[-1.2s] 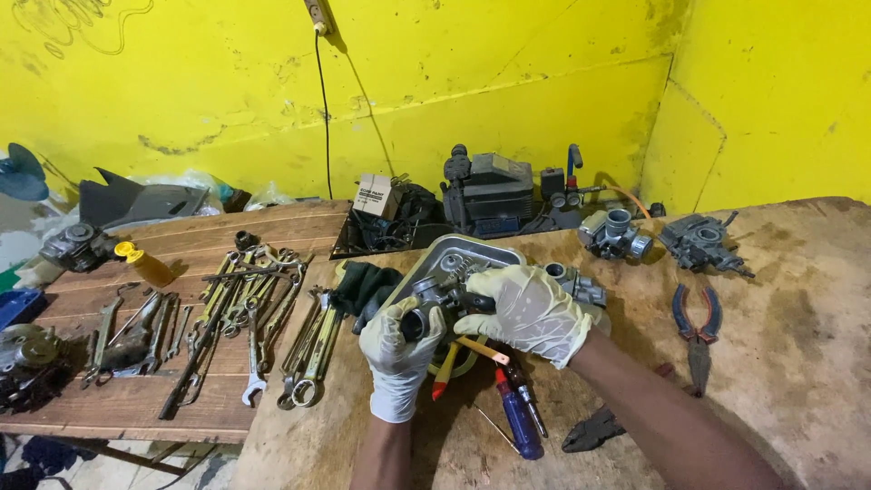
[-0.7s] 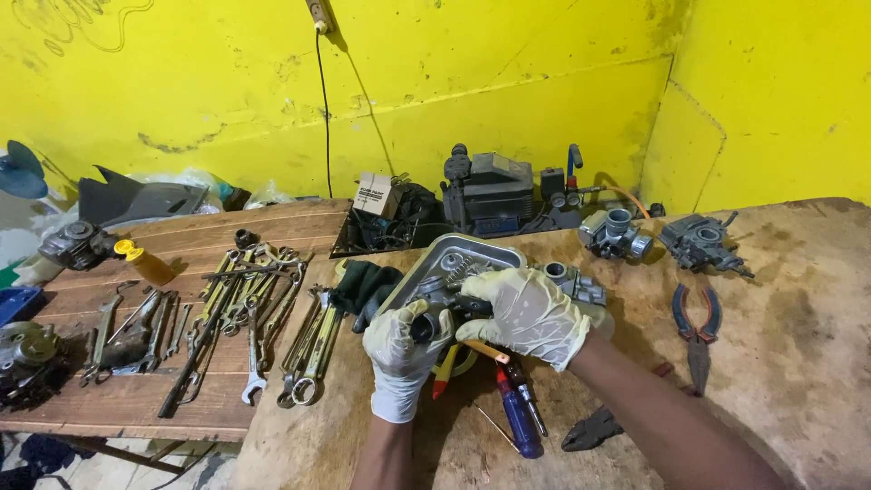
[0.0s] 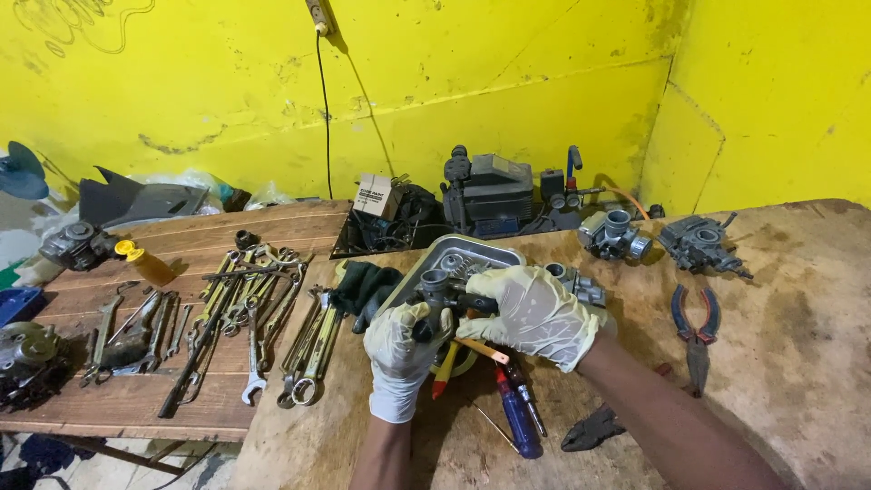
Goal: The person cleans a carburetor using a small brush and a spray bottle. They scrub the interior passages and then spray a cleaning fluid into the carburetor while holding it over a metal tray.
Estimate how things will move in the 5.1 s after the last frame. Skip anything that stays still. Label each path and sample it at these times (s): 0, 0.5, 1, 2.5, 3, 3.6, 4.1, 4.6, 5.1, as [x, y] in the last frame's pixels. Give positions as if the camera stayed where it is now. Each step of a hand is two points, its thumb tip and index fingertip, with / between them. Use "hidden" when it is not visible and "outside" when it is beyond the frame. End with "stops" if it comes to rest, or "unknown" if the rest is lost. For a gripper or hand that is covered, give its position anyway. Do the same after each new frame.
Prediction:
grey metal carburetor body: [433, 302] [435, 301] [435, 301] [418, 297] [410, 298] [400, 294] [401, 298] [403, 297] [396, 295]
clear spray bottle with black trigger head: [528, 310] [533, 304] [534, 305] [545, 306] [529, 317] [530, 315] [562, 322] [597, 320] [615, 320]
left hand: [443, 307]/[429, 308] [445, 303]/[429, 308] [434, 324]/[420, 329] [411, 299]/[388, 300] [402, 288]/[378, 291] [385, 280]/[371, 290] [389, 276]/[373, 286] [383, 277]/[371, 290] [379, 285]/[364, 288]
right hand: [459, 322]/[471, 300] [468, 306]/[474, 287] [458, 322]/[463, 294] [475, 322]/[489, 302] [460, 327]/[469, 307] [448, 320]/[456, 308] [505, 298]/[513, 262] [571, 346]/[579, 309] [582, 330]/[610, 325]

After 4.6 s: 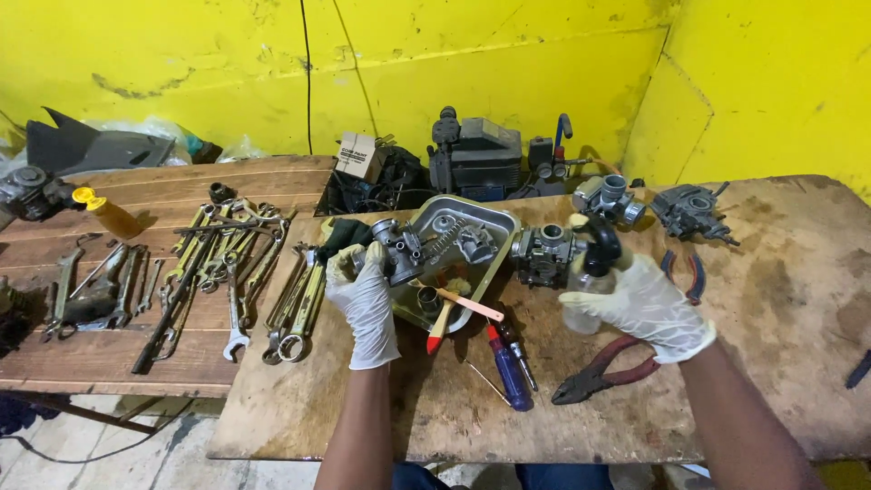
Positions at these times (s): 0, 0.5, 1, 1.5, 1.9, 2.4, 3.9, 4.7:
grey metal carburetor body: [396, 252] [389, 249] [384, 246] [370, 248] [367, 253] [390, 253] [364, 239] [359, 247]
clear spray bottle with black trigger head: [591, 279] [609, 279] stops
pink toothbrush: [465, 302] [465, 302] [465, 302] [427, 285] [437, 290] [455, 298] hidden hidden
left hand: [376, 231]/[362, 244] [372, 238]/[357, 241] [365, 241]/[350, 246] [351, 231]/[343, 243] [341, 241]/[340, 249] [366, 230]/[366, 240] [343, 226]/[351, 234] [334, 242]/[350, 240]
right hand: [564, 303]/[574, 268] [578, 288]/[604, 284] [630, 324]/[695, 272] [424, 296]/[427, 287] [412, 276]/[407, 254] [394, 293]/[393, 228] [417, 283]/[417, 276] [427, 291]/[424, 288]

